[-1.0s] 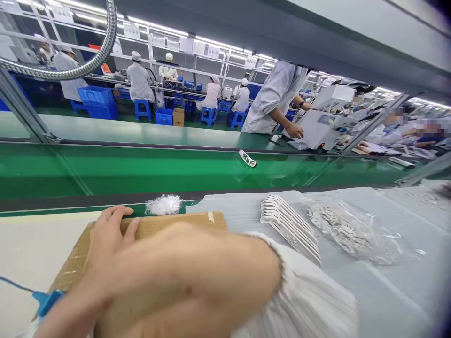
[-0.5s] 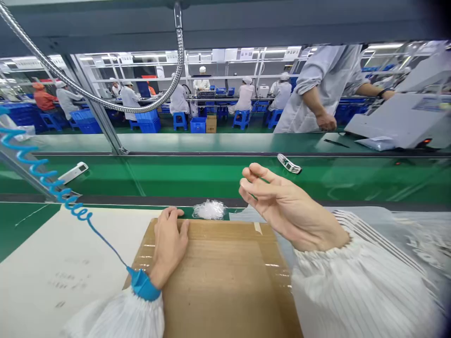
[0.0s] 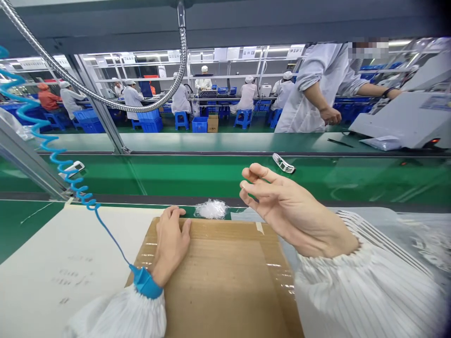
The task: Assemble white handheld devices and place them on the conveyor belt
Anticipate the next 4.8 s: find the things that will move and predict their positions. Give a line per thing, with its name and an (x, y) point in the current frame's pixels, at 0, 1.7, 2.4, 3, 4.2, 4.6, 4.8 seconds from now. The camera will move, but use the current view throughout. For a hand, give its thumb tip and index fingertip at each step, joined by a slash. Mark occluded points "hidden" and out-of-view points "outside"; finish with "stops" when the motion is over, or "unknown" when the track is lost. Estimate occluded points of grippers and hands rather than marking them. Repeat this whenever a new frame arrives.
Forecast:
white handheld device body with circuit board: (283, 164) (283, 164) (283, 164) (206, 170) (66, 256) (65, 255) (43, 261)
left hand: (186, 219)/(185, 214) (185, 222)/(187, 215) (184, 220)/(187, 215) (184, 220)/(187, 214) (193, 213)/(199, 216) (201, 222)/(203, 222) (197, 220)/(200, 222)
right hand: (243, 181)/(252, 170) (248, 184)/(251, 171) (242, 184)/(242, 180) (234, 167)/(234, 165) (219, 215)/(221, 219) (205, 206)/(213, 207) (201, 206)/(209, 215)

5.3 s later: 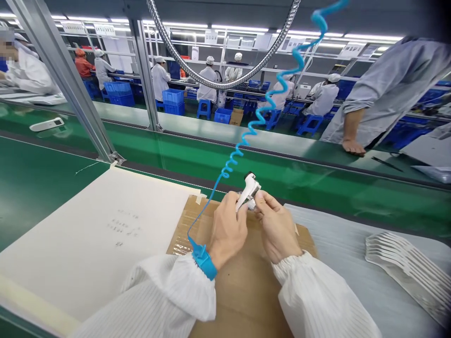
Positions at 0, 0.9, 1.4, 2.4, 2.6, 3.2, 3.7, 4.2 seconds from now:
white handheld device body with circuit board: (247, 192) (218, 182) (220, 187) (224, 187) (224, 187) (241, 194) (253, 202) (282, 212)
white plastic front cover: hidden hidden hidden (420, 292) (424, 297) (352, 243) (274, 209) (275, 208)
left hand: (243, 205)/(245, 208) (215, 191)/(214, 192) (219, 191)/(217, 192) unknown
right hand: (254, 190)/(254, 193) (273, 208)/(277, 205) (333, 222)/(328, 229) (374, 245)/(379, 251) (416, 282)/(423, 290) (342, 231)/(344, 226) (277, 208)/(270, 194) (274, 211)/(269, 200)

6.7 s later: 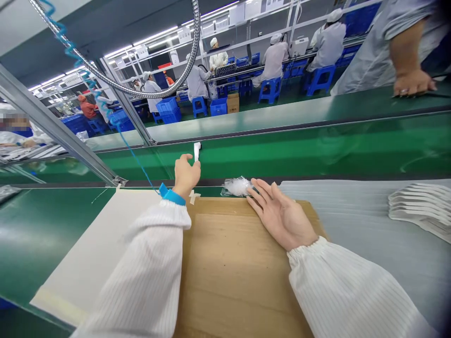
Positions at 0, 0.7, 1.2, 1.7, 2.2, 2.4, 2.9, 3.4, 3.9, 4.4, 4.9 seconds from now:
white handheld device body with circuit board: (197, 152) (114, 165) stops
white plastic front cover: (196, 152) (114, 164) stops
left hand: (197, 163)/(193, 158) (216, 196)/(216, 186) (213, 194)/(209, 182) (214, 197)/(209, 182) (214, 197)/(209, 183) (214, 197)/(208, 182) stops
right hand: (273, 181)/(260, 180) (269, 184)/(267, 181) (255, 196)/(263, 180) stops

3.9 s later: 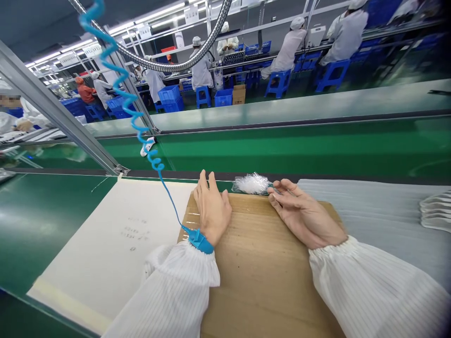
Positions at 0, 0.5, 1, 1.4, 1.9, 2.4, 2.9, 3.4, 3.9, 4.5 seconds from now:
right hand: (274, 192)/(285, 183) (275, 195)/(285, 183) (273, 193)/(285, 184) (277, 185)/(286, 183) (276, 187)/(286, 183) (273, 193)/(285, 183) (274, 192)/(285, 182) (274, 192)/(284, 184) (276, 193)/(285, 184) (299, 174)/(287, 179)

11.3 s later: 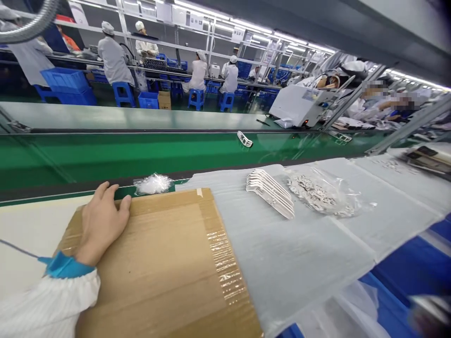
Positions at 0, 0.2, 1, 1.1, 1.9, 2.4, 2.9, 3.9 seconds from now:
left hand: (127, 193)/(117, 186) (124, 195)/(114, 186) (120, 200)/(112, 188) stops

